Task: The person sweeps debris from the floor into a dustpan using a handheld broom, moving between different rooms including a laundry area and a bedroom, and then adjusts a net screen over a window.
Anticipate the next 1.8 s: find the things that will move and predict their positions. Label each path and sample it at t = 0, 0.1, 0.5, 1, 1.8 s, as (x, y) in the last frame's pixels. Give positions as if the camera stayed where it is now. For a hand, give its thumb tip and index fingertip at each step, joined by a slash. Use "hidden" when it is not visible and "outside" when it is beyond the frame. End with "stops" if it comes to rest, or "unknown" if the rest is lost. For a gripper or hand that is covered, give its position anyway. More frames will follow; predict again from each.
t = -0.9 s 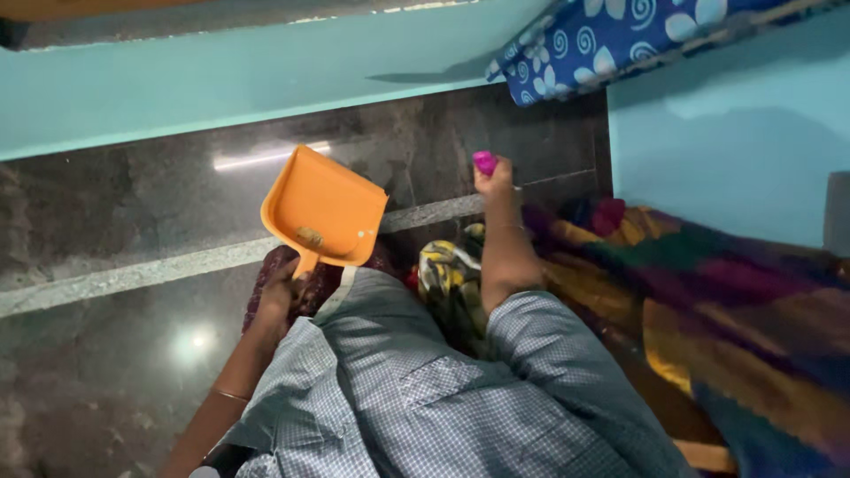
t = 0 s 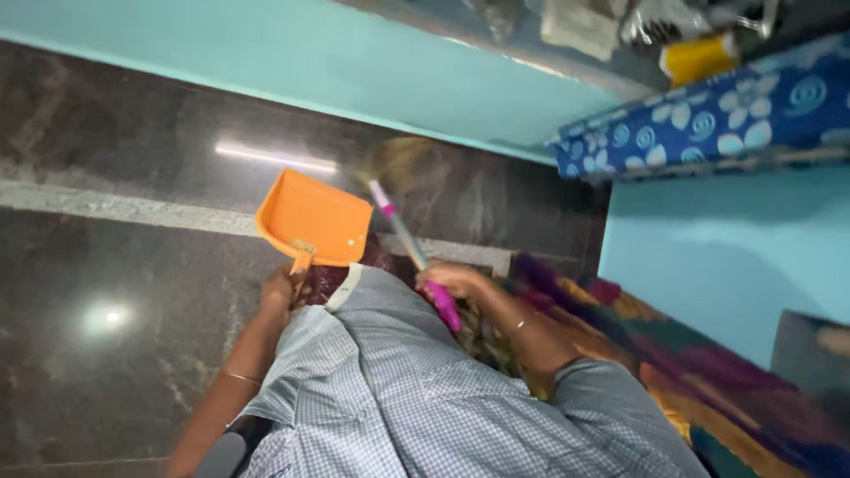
orange plastic dustpan: (313, 222) (279, 230) (150, 326) (171, 317) (129, 317)
pink-handled grass broom: (397, 226) (347, 230) (152, 231) (261, 275) (210, 146)
left hand: (300, 271)/(303, 260) (275, 280)/(277, 271) (179, 351)/(176, 347) (180, 349)/(171, 336) (151, 330)/(150, 321)
right hand: (417, 282)/(421, 281) (379, 287)/(383, 284) (256, 290)/(260, 275) (300, 343)/(305, 332) (265, 220)/(264, 188)

